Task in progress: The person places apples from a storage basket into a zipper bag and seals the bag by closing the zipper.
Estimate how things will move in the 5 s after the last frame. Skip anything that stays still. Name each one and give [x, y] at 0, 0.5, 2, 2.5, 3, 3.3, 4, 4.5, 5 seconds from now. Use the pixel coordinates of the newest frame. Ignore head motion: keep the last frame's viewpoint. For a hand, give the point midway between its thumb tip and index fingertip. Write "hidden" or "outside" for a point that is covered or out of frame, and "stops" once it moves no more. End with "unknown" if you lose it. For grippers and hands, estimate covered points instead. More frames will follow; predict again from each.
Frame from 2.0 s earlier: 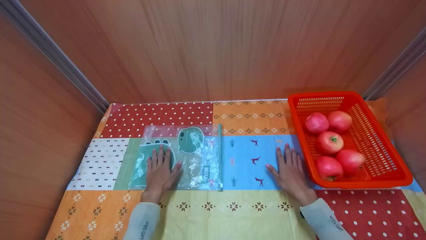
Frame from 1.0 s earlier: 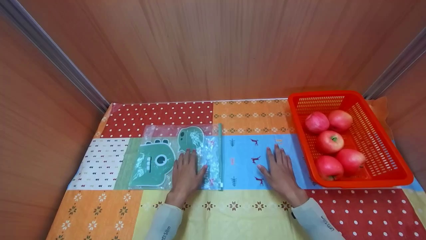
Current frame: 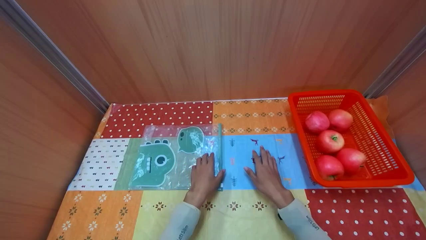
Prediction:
clear zipper bag with green dinosaur print: [178, 157] [178, 157] [188, 157] [192, 157] [195, 157] [195, 156] [198, 153] stops
left hand: [216, 162] [218, 165] [223, 168] [227, 168] [225, 165] [224, 165] [227, 162] stops
right hand: [247, 161] [241, 163] [227, 164] [230, 164] [233, 165] [234, 165] [237, 164] [258, 158] [282, 154]

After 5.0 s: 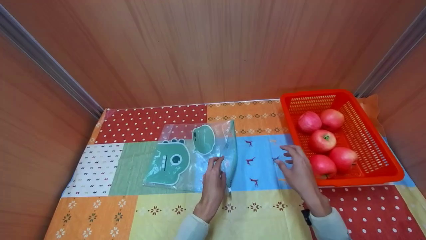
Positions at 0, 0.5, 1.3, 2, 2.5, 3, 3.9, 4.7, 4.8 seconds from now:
red apple: [323, 167] [323, 167] [321, 165] [321, 163] [320, 162] [321, 161] [320, 154] [302, 147] [296, 148]
right hand: [275, 154] [293, 152] [314, 162] [315, 163] [314, 158] [316, 160] [316, 153] [299, 146] [293, 147]

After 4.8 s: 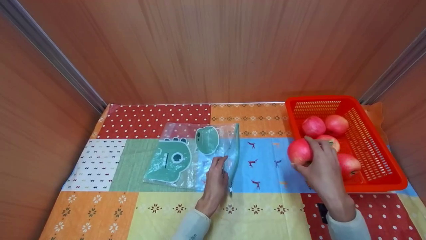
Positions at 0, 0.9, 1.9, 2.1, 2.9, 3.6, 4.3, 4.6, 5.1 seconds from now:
red apple: [301, 152] [261, 158] [242, 161] [237, 161] [232, 158] [230, 155] [221, 150] stops
right hand: [297, 151] [255, 158] [236, 162] [232, 162] [226, 158] [226, 156] [222, 152] [224, 153] [242, 157]

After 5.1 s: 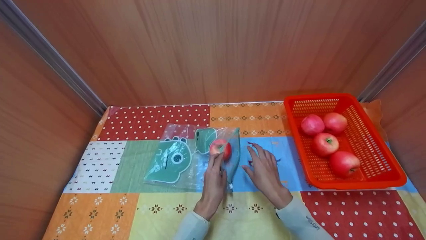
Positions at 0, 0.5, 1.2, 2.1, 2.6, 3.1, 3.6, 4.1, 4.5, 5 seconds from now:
red apple: [344, 164] [344, 164] [344, 164] [344, 164] [342, 161] [341, 161] [342, 160] [341, 153] [329, 150] [313, 147]
right hand: [242, 157] [256, 157] [290, 148] [330, 156] [340, 161] [339, 164] [340, 162] [339, 155] [327, 150] [310, 147]

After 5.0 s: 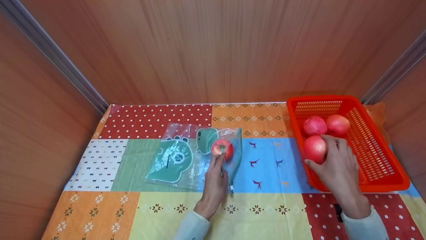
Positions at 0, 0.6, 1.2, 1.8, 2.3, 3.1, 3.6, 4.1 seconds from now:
red apple: [316, 149] [290, 151] [267, 155] [253, 155] [245, 157] [237, 157] stops
right hand: [312, 149] [285, 150] [262, 156] [247, 157] [239, 157] [232, 158] [230, 157] [228, 156]

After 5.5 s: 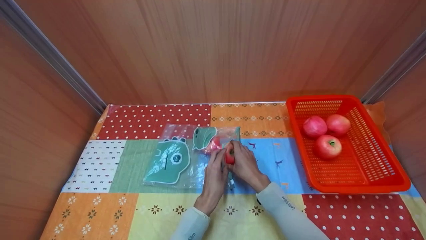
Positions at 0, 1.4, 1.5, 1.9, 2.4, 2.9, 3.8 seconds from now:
right hand: [224, 155] [227, 152] [229, 151] [243, 149] [258, 145] [274, 144] [300, 141]

